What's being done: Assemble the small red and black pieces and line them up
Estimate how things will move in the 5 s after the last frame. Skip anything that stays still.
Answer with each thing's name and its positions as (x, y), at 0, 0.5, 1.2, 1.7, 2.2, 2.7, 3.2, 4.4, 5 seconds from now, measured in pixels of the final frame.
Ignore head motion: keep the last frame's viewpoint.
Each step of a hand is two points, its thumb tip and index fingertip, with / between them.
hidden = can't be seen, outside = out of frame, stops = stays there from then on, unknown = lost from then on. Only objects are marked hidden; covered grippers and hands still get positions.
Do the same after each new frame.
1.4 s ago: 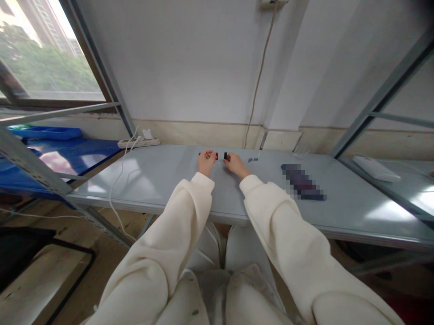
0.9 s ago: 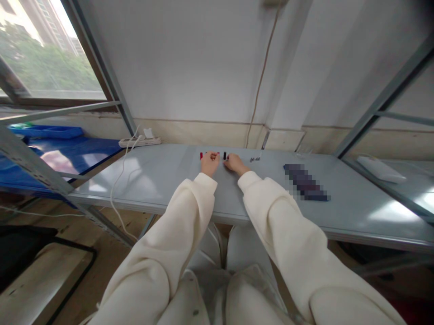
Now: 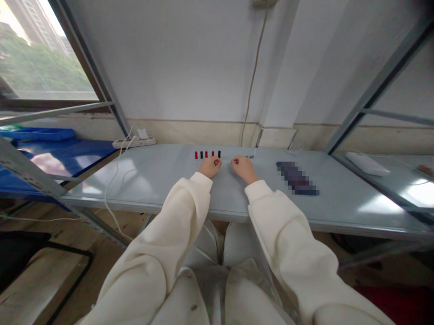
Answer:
small black cylindrical piece: (219, 153) (219, 153) (222, 153) (224, 153) (226, 153) (224, 152) (217, 149) (231, 152) (230, 152)
left hand: (220, 162)/(221, 164) (221, 162)/(222, 161) (219, 160)/(218, 150) (220, 153)/(221, 152) (223, 155)/(223, 153) (220, 150)/(220, 152) (213, 145)/(213, 151) (226, 162)/(225, 164) (228, 162)/(227, 165)
right hand: (232, 161)/(232, 163) (232, 160)/(231, 163) (229, 161)/(228, 163) (235, 152)/(232, 161) (232, 150)/(232, 160) (231, 153)/(231, 156) (230, 153)/(232, 156) (230, 156)/(230, 156) (230, 156)/(231, 156)

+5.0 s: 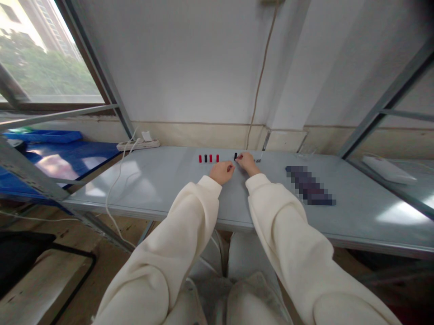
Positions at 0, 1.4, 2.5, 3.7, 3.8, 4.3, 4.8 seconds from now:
small red cylindrical piece: (218, 158) (233, 163) (232, 165) (237, 161) stops
left hand: (234, 167)/(233, 170) (231, 161)/(232, 159) (232, 158)/(230, 162) (231, 166)/(229, 170) (234, 171)/(233, 173) (219, 165)/(211, 151) (216, 164)/(214, 154)
right hand: (236, 160)/(237, 160) (237, 156)/(236, 167) (229, 167)/(230, 168) (235, 163)/(237, 163) (236, 164)/(238, 163) (236, 163)/(240, 165) (236, 164)/(241, 165)

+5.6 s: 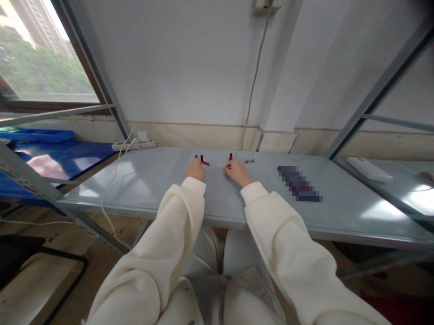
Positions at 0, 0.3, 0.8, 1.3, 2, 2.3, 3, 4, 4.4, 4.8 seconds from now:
small red cylindrical piece: (206, 163) (208, 164) (212, 162) (213, 163) (232, 156) (231, 160) (216, 153) (231, 163) stops
left hand: (200, 165)/(202, 163) (205, 168)/(208, 165) (208, 170)/(210, 164) (210, 166)/(211, 165) (226, 157)/(229, 155) (230, 160)/(230, 159) (218, 153)/(217, 153) (230, 166)/(229, 165) (231, 166)/(228, 164) (215, 162)/(209, 149)
right hand: (225, 168)/(225, 169) (218, 169)/(213, 160) (217, 165)/(210, 160) (222, 165)/(217, 159) (240, 149)/(236, 161) (236, 152)/(233, 163) (229, 166)/(230, 165) (234, 167)/(236, 168) (234, 168)/(236, 168) (234, 171)/(242, 166)

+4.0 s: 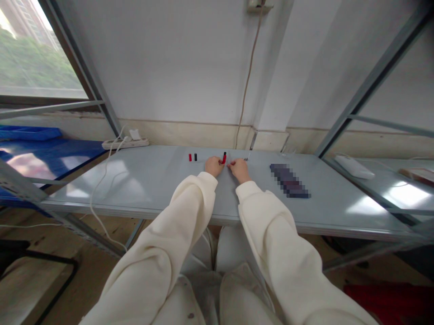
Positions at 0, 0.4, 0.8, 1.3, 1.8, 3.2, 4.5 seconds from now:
small black cylindrical piece: (195, 157) (195, 157) (195, 157) (207, 158) (220, 159) (208, 151) (223, 162)
left hand: (224, 165)/(222, 163) (224, 165)/(222, 162) (209, 161)/(203, 148) (201, 161)/(198, 154) (218, 160)/(220, 158) (211, 151)/(210, 152) (225, 168)/(222, 166)
right hand: (228, 165)/(230, 166) (228, 166)/(229, 167) (227, 169)/(235, 164) (221, 165)/(225, 170) (226, 156)/(225, 164) (228, 163)/(227, 162) (229, 169)/(231, 169)

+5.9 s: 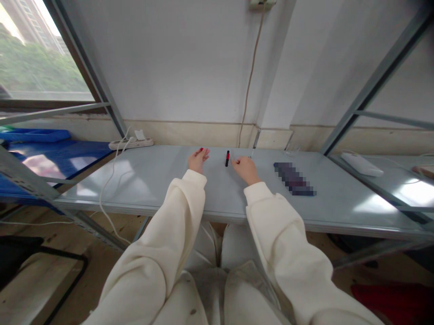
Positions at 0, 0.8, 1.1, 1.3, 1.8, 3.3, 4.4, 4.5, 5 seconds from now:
small red cylindrical piece: (201, 150) (222, 154) (219, 153) (217, 152) (223, 160) (227, 158) stops
left hand: (206, 149)/(204, 148) (222, 154)/(224, 154) (218, 150)/(220, 153) (221, 153)/(220, 154) (228, 162)/(225, 162) (224, 158)/(224, 158) (225, 159)/(227, 157) (226, 160)/(228, 153) (225, 158)/(221, 151)
right hand: (232, 161)/(235, 168) (228, 154)/(226, 157) (228, 155)/(227, 152) (226, 158)/(224, 156) (235, 166)/(235, 166) (233, 169)/(233, 167) (229, 167)/(230, 165) stops

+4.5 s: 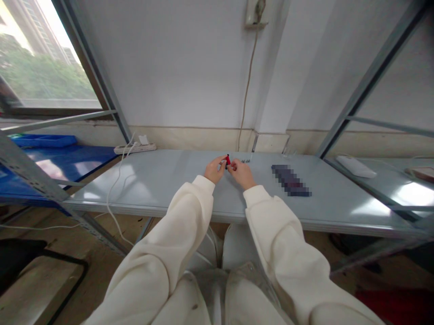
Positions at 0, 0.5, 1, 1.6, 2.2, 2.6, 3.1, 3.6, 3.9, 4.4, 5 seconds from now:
small red cylindrical piece: (227, 161) (228, 161) (203, 158) (199, 161) stops
small black cylindrical piece: (227, 167) (227, 167) (227, 167) (227, 167) (227, 167) (225, 167) (224, 159) (224, 159) (227, 164) (228, 168) (213, 165)
left hand: (226, 163)/(227, 157) (225, 161)/(222, 154) (205, 159)/(204, 160) (200, 166)/(198, 166) (224, 169)/(227, 159) (224, 169)/(225, 167) (223, 161)/(221, 159) (221, 160)/(221, 158) (225, 165)/(227, 161) (227, 168)/(227, 166) (186, 155)/(189, 156)
right hand: (229, 167)/(230, 166) (229, 164)/(230, 164) (229, 166)/(228, 163) (236, 167)/(237, 169) (231, 170)/(236, 170) (231, 170)/(235, 170) (230, 169)/(230, 169) (230, 169)/(231, 168) (229, 168)/(230, 167) (228, 171)/(229, 170) (212, 170)/(213, 169)

